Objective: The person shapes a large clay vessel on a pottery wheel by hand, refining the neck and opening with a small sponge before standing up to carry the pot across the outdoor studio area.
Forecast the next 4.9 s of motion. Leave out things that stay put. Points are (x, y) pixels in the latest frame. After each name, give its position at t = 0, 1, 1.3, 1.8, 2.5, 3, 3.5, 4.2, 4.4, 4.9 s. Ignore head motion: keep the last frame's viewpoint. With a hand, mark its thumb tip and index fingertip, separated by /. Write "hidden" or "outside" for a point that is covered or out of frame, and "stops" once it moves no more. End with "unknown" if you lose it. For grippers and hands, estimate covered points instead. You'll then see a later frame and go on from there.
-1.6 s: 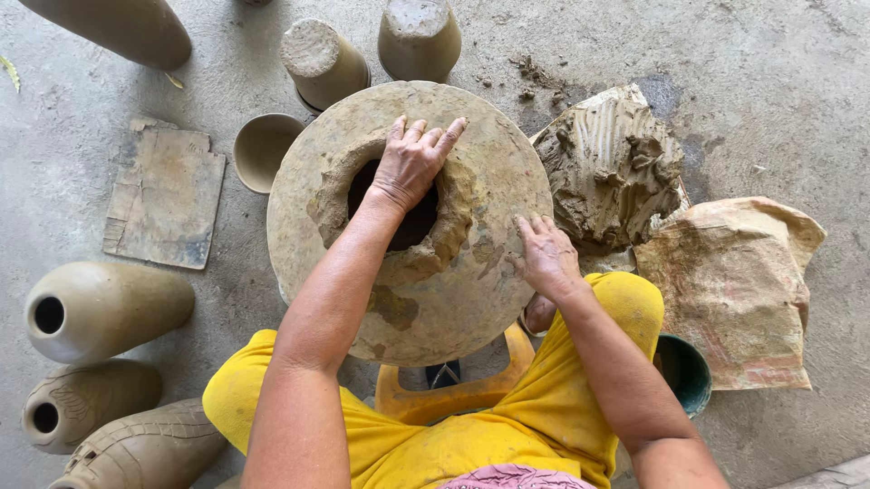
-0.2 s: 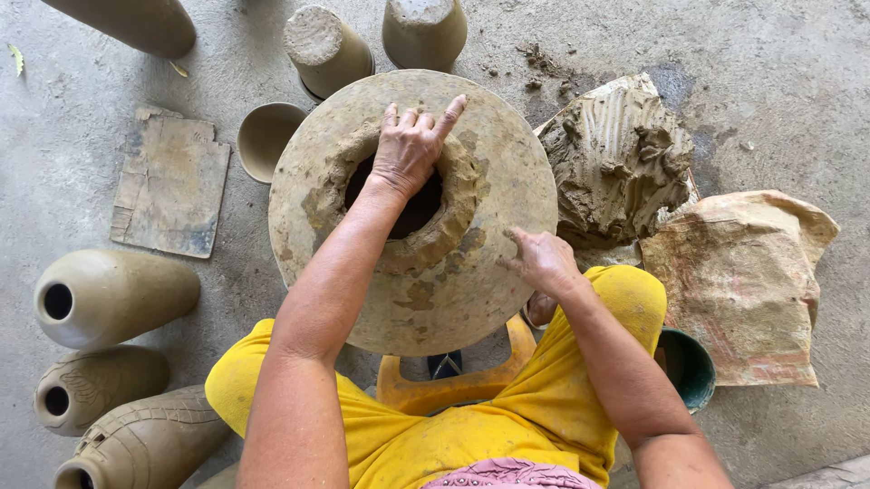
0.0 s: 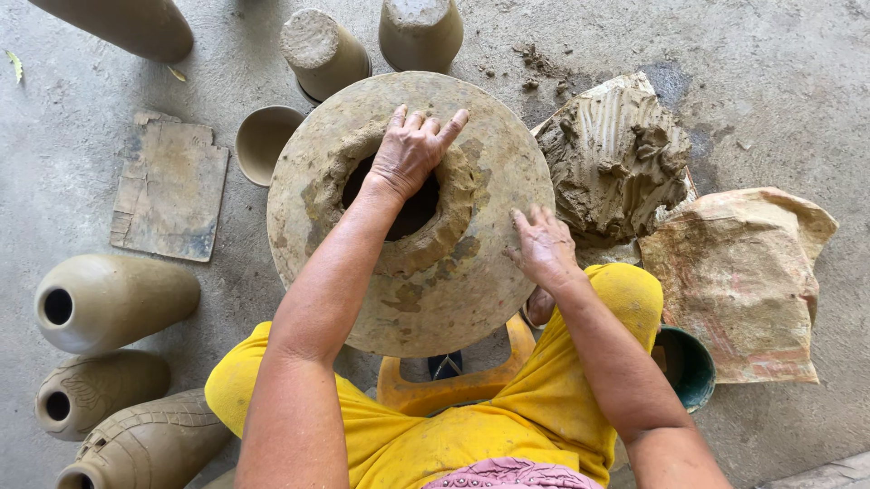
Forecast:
left hand: (435, 136)/(467, 101) (419, 149)/(441, 86) (433, 135)/(466, 87) (420, 135)/(447, 89) (424, 129)/(451, 90) (415, 145)/(435, 84) (406, 135)/(443, 76) (385, 167)/(368, 83) (373, 162)/(353, 116) (292, 223)/(240, 222)
right hand: (504, 253)/(513, 210) (502, 252)/(517, 216) (500, 260)/(510, 231) (499, 265)/(510, 233) (510, 245)/(523, 209) (502, 264)/(510, 230) (501, 259)/(514, 225) (498, 242)/(512, 202) (480, 235)/(489, 181) (477, 160)/(470, 149)

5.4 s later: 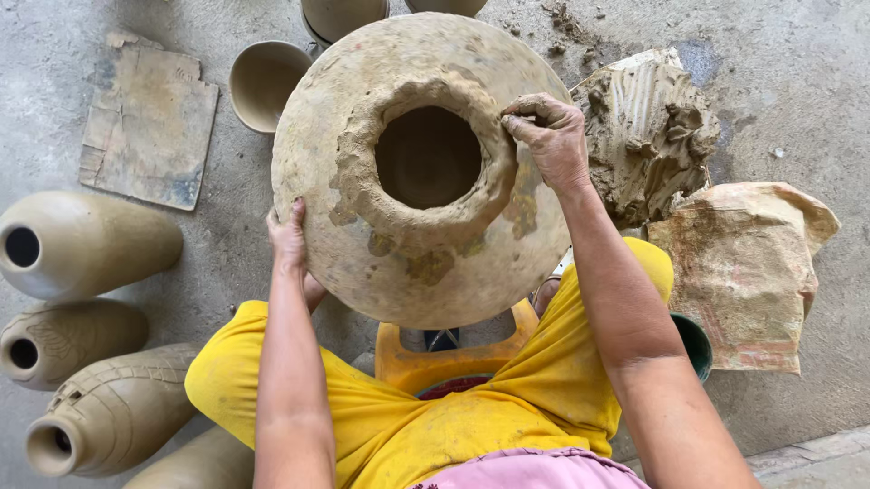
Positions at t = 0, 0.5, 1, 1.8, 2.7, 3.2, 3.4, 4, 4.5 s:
left hand: (304, 202)/(278, 203) (455, 326)/(456, 324) (483, 346)/(480, 330) (482, 347)/(479, 330) (483, 351)/(481, 341) (455, 342)/(446, 320) (356, 262)/(313, 252) (406, 266)/(365, 245) (412, 268)/(370, 247)
right hand: (508, 122)/(508, 113) (515, 133)/(517, 121) (512, 133)/(515, 123) (511, 139)/(513, 128) (517, 155)/(520, 141) (528, 214)/(530, 215) (648, 131)/(664, 119) (848, 233)/outside (631, 334)/(627, 338)

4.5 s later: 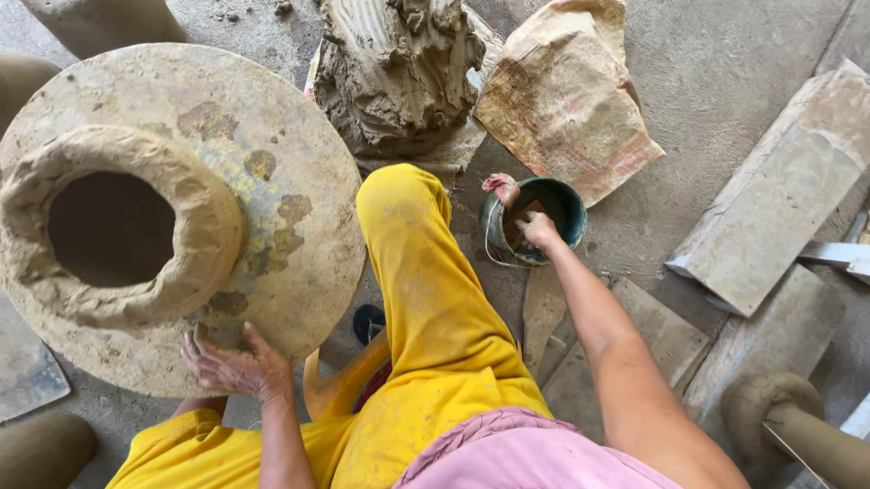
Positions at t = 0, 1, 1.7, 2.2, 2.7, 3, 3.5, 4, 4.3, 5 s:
round pottery wheel: (177, 220) (199, 230) (236, 217) (240, 222) (219, 227) (188, 245) (249, 210) (207, 233) (182, 245) (224, 218)
large wet clay vessel: (120, 228) (120, 228) (125, 236) (189, 215) (199, 205) (198, 203) (209, 191) (208, 199) (207, 198) (196, 199)
left hand: (246, 320)/(193, 331) (252, 317)/(202, 328) (84, 297)/(79, 300) (315, 336)/(331, 332) (381, 345)/(388, 336) (165, 330)/(168, 329) (330, 321)/(348, 316) (374, 357)/(368, 330) (117, 335)/(109, 328) (385, 325)/(376, 308)
right hand: (514, 218)/(515, 223) (530, 232)/(533, 232) (175, 316)/(105, 288) (136, 178)/(32, 108) (166, 161)/(105, 86) (164, 164)/(103, 82) (159, 130)/(114, 72) (174, 147)/(112, 84) (171, 151)/(96, 87) (166, 142)/(78, 86)

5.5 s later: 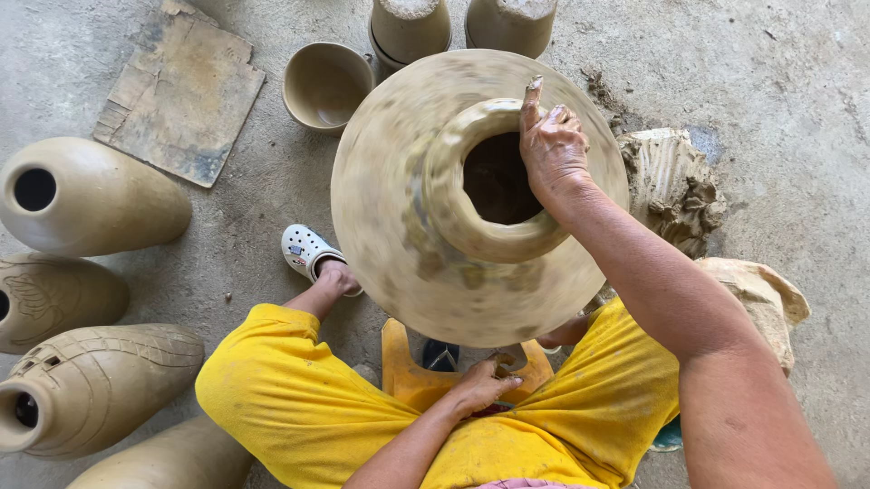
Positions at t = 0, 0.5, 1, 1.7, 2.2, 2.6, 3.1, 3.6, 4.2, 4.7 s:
left hand: (519, 381)/(510, 360) (518, 380)/(510, 364) (443, 286)/(425, 246) (348, 244)/(315, 249) (500, 366)/(492, 353) (466, 338)/(465, 335) (449, 323)/(426, 314) (513, 382)/(508, 365) (519, 386)/(513, 368) (516, 389)/(511, 372)
right hand: (547, 151)/(543, 77) (549, 142)/(531, 70) (545, 148)/(534, 77) (553, 153)/(541, 76) (557, 154)/(546, 76) (554, 158)/(548, 76) (560, 151)/(557, 71) (552, 153)/(559, 75) (554, 150)/(577, 77) (552, 148)/(572, 73)

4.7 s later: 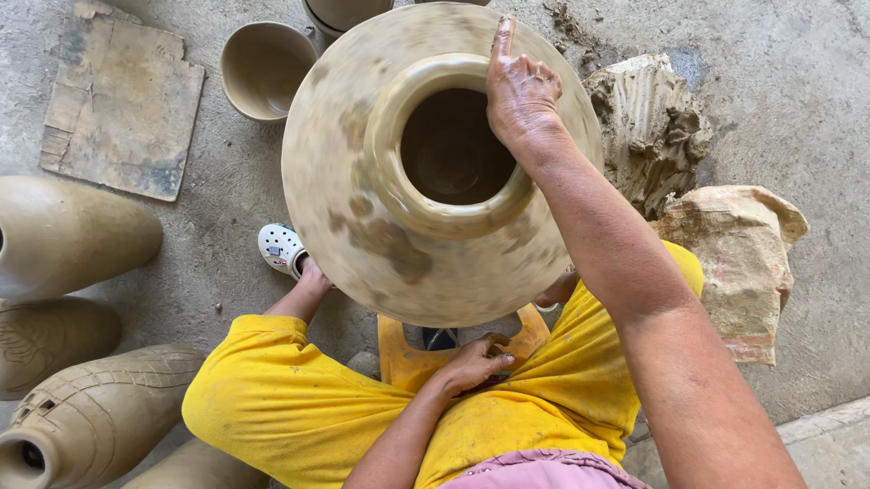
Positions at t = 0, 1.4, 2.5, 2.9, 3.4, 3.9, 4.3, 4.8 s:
round pottery wheel: (442, 166) (442, 165) (442, 168) (444, 166) (443, 163) (439, 165) (421, 151) (421, 151)
left hand: (511, 358)/(505, 341) (303, 212)/(288, 215) (497, 348)/(490, 336) (496, 347)/(489, 329) (494, 348)/(486, 329) (496, 353)/(489, 330) (464, 343)/(448, 329) (475, 347)/(465, 325)
right hand: (511, 104)/(519, 15) (513, 90)/(508, 14) (506, 99)/(505, 19) (505, 87)/(499, 9) (504, 96)/(502, 15) (499, 139)/(563, 40) (699, 319)/(700, 305) (609, 339)/(612, 329)

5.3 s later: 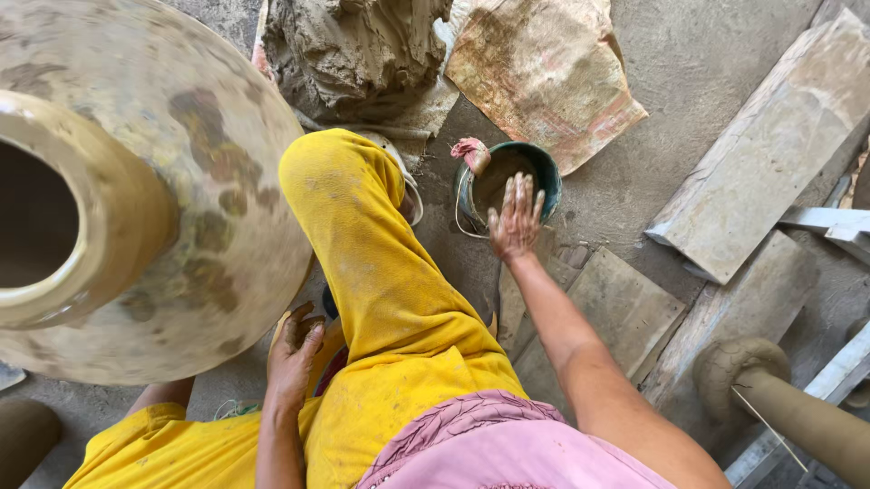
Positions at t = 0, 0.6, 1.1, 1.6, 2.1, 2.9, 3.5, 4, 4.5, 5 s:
small pink rag: (472, 153) (472, 153) (472, 153) (472, 153) (472, 153) (472, 153) (467, 150) (493, 195) (512, 170) hidden
left hand: (319, 325)/(311, 305) (323, 325)/(315, 303) (322, 326)/(314, 306) (322, 328)/(311, 309) (326, 326)/(314, 308) (323, 329)/(313, 308) (322, 329)/(311, 308) (330, 327)/(318, 309) (326, 327)/(310, 311) (317, 338)/(298, 320)
right hand: (493, 209)/(514, 176) (563, 217)/(541, 197) (533, 236)/(517, 233) (491, 207)/(480, 189) (494, 204)/(506, 190) (481, 272)/(496, 238) (464, 154)/(464, 118) (483, 200)/(474, 196) (510, 179)/(503, 175) (498, 182)/(494, 184)

